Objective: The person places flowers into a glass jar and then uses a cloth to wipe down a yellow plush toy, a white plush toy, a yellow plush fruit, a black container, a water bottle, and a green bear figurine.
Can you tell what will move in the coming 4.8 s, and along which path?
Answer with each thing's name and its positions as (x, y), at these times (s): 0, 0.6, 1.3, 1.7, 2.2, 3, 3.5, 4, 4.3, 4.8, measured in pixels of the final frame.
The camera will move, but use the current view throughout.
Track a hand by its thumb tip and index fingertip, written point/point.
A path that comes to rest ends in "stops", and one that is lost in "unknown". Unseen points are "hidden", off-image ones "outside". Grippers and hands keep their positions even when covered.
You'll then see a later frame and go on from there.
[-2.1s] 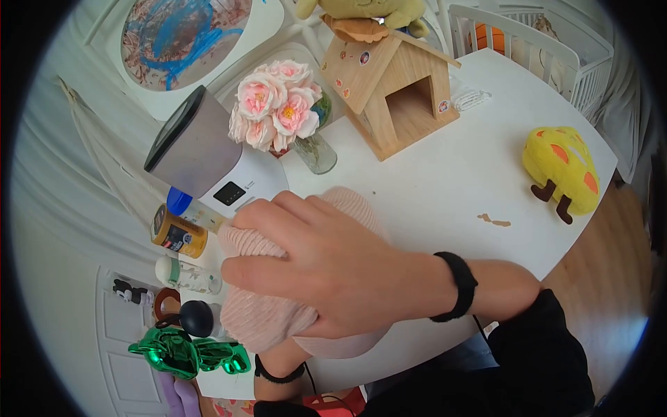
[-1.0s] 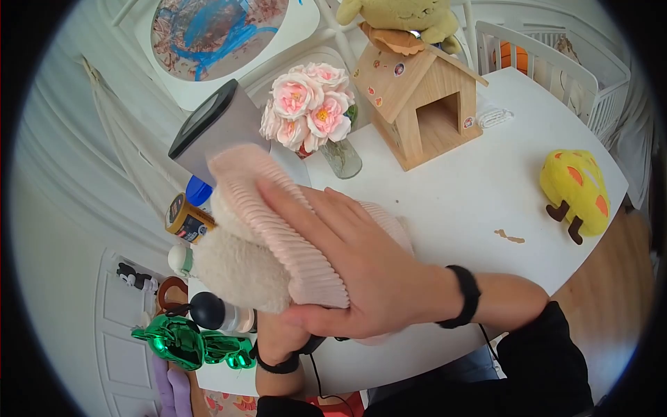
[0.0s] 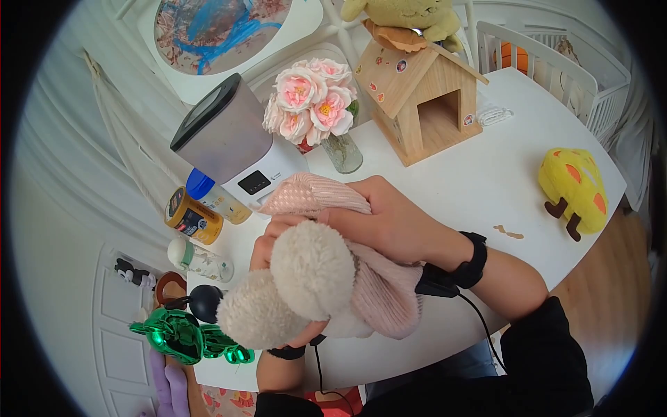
pink ribbed cloth: (370, 261) (374, 253) (306, 260) (355, 254) (384, 201) (368, 243) (316, 235) (390, 173) (328, 240) (373, 161)
white plush bunny: (313, 287) (277, 276) (269, 224) (296, 243) (304, 247) (299, 262) (229, 237) (282, 247) (271, 247) (294, 251)
left hand: (351, 288)/(302, 244) (226, 299)/(210, 251) (250, 221)/(268, 201) (238, 196)/(255, 192) (245, 207)/(260, 190) (257, 257)/(253, 207) (191, 240)/(194, 233) (212, 243)/(223, 221) (287, 249)/(268, 210) (277, 250)/(246, 205)
right hand: (323, 218)/(311, 216) (324, 199)/(302, 213) (310, 337)/(281, 315) (330, 333)/(334, 318) (377, 139)/(367, 153) (336, 187)/(316, 216) (326, 292)/(292, 270) (417, 180)/(372, 174) (316, 276)/(301, 219) (407, 131)/(368, 165)

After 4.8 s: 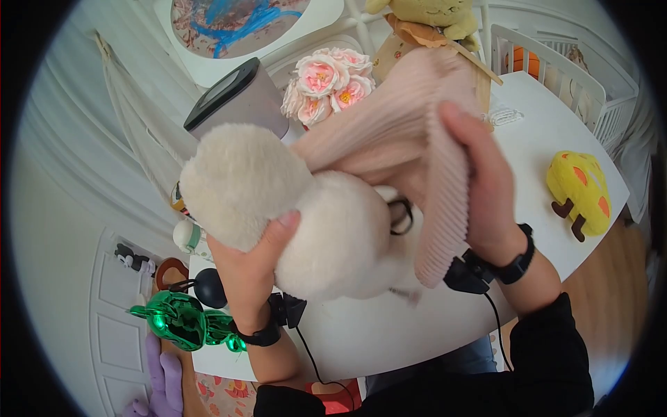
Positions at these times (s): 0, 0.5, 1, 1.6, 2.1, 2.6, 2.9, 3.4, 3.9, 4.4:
pink ribbed cloth: (406, 141) (365, 186) (371, 180) (391, 206) (330, 191) (321, 203) (344, 154) (393, 195) (432, 188) (407, 236)
white plush bunny: (318, 229) (306, 228) (313, 233) (333, 230) (323, 241) (202, 198) (252, 196) (301, 201) (309, 222) (303, 223)
left hand: (302, 226)/(269, 181) (351, 277)/(329, 203) (348, 270)/(328, 204) (317, 219)/(317, 171) (274, 185)/(286, 171) (200, 193)/(250, 167) (182, 205)/(210, 172) (195, 223)/(220, 180) (199, 230)/(235, 189) (211, 190)/(243, 168)
right hand: (441, 114)/(400, 145) (341, 241)/(340, 160) (352, 208)/(343, 193) (364, 166)/(352, 179) (350, 221)/(317, 199) (332, 304)/(334, 280) (370, 209)/(393, 205) (384, 209)/(350, 151) (443, 90)/(433, 90) (381, 190)/(377, 180)

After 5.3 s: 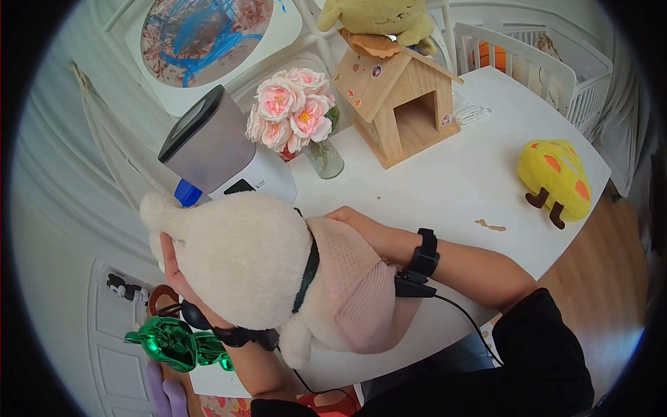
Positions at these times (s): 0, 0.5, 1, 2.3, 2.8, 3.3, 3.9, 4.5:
pink ribbed cloth: (360, 287) (326, 221) (350, 214) (311, 217) (298, 173) (315, 197) (288, 174) (379, 186)
white plush bunny: (255, 261) (220, 242) (237, 243) (230, 230) (226, 224) (236, 223) (208, 225) (267, 252)
left hand: (166, 235)/(197, 205) (132, 270)/(144, 231) (199, 279)/(181, 197) (175, 251)/(191, 213) (161, 246)/(175, 208) (164, 236)/(183, 202) (149, 267)/(156, 226) (185, 284)/(196, 237)
right hand: (316, 234)/(302, 240) (326, 174)/(300, 162) (341, 154)/(324, 156) (316, 219)/(283, 175) (308, 231)/(280, 199) (325, 233)/(305, 219) (308, 229)/(274, 148) (314, 185)/(298, 156)

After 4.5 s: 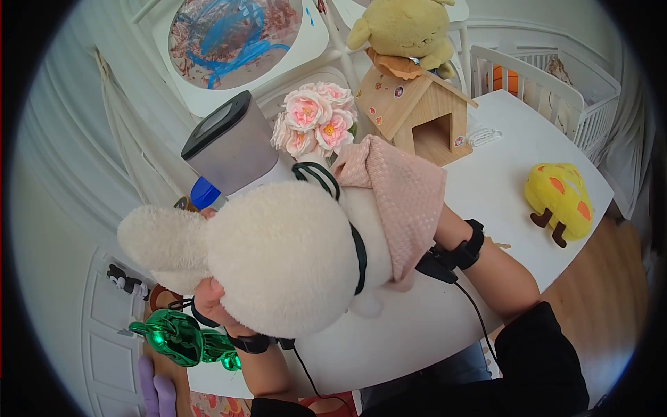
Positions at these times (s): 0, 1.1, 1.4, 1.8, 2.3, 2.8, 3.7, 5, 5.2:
pink ribbed cloth: (401, 198) (405, 254) (406, 216) (350, 242) (368, 211) (447, 221) (434, 245) (407, 240) (418, 285)
white plush bunny: (292, 253) (294, 223) (276, 220) (264, 216) (245, 204) (304, 225) (341, 261) (348, 282) (335, 286)
left hand: (207, 277)/(222, 233) (241, 238)/(256, 206) (224, 244)/(229, 209) (214, 234)/(210, 208) (191, 255)/(192, 212) (217, 241)/(231, 210) (285, 270)/(287, 228) (298, 298)/(311, 259) (298, 298)/(310, 256)
right hand: (342, 194)/(329, 166) (388, 167)/(377, 172) (399, 140)/(385, 122) (345, 247)/(335, 208) (357, 196)/(341, 180) (463, 184)/(452, 202) (415, 270)/(408, 250) (416, 264)/(395, 250) (447, 306)/(408, 293)

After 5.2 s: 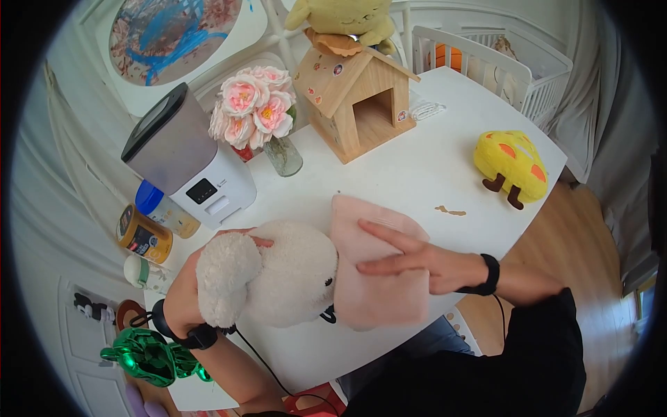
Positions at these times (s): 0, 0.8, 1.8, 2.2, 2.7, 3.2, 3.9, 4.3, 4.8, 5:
pink ribbed cloth: (377, 261) (440, 203) (392, 238) (406, 242) stops
white plush bunny: (290, 273) (244, 245) (253, 241) (273, 245) (255, 171) (281, 172) (432, 75) (482, 29) (415, 48) (416, 52)
left hand: (254, 291)/(258, 244) (200, 252)/(186, 208) (205, 215)/(206, 209) (227, 259)/(210, 216) (247, 233)/(210, 185) (299, 230)/(256, 190) (326, 270)/(305, 207) (329, 280)/(313, 235) (321, 278)/(317, 232) (321, 277)/(318, 230)
right hand: (411, 278)/(367, 270) (456, 230)/(446, 222) (406, 269)/(391, 260) (333, 257)/(289, 189) (301, 175)/(277, 126) (290, 205)/(304, 118) (481, 80)/(458, 53) (493, 27)/(498, 9) (427, 50)/(419, 38) (431, 50)/(422, 37)

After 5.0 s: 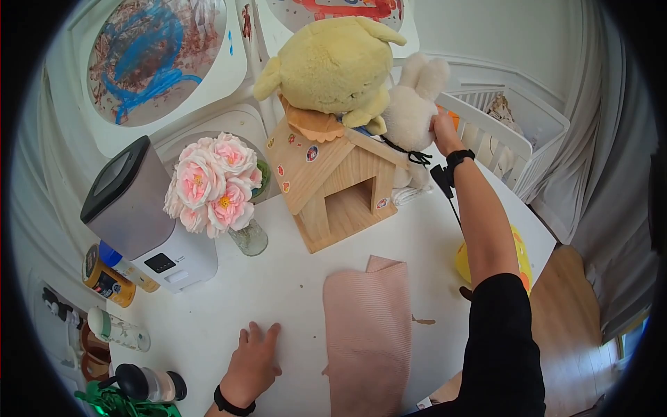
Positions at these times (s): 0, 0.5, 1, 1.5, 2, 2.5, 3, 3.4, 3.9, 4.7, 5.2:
pink ribbed cloth: (368, 337) (368, 337) (368, 337) (368, 337) (368, 337) (365, 332) (237, 349) (275, 340) (303, 328) (257, 345) (245, 363)
yellow plush pear with brown legs: (511, 261) (511, 261) (511, 261) (493, 280) (261, 405) (231, 386) (237, 403) (242, 390) (248, 382) (250, 391) (260, 416)
left hand: (276, 373)/(275, 329) (276, 374)/(274, 331) (275, 374)/(271, 332) (290, 374)/(280, 330) (259, 410)/(219, 362) (215, 364)/(199, 330) (208, 352)/(214, 329) (211, 348)/(226, 325) (250, 380)/(237, 343) (257, 384)/(234, 340) (260, 393)/(245, 357)
right hand: (428, 122)/(420, 104) (430, 118)/(419, 103) (489, 226)/(489, 200) (504, 297)/(515, 254) (375, 393)/(369, 365) (342, 380)/(349, 375) (230, 393)/(194, 359) (229, 362)/(216, 327) (251, 304)/(249, 321) (234, 335)/(235, 338) (224, 374)/(215, 353)

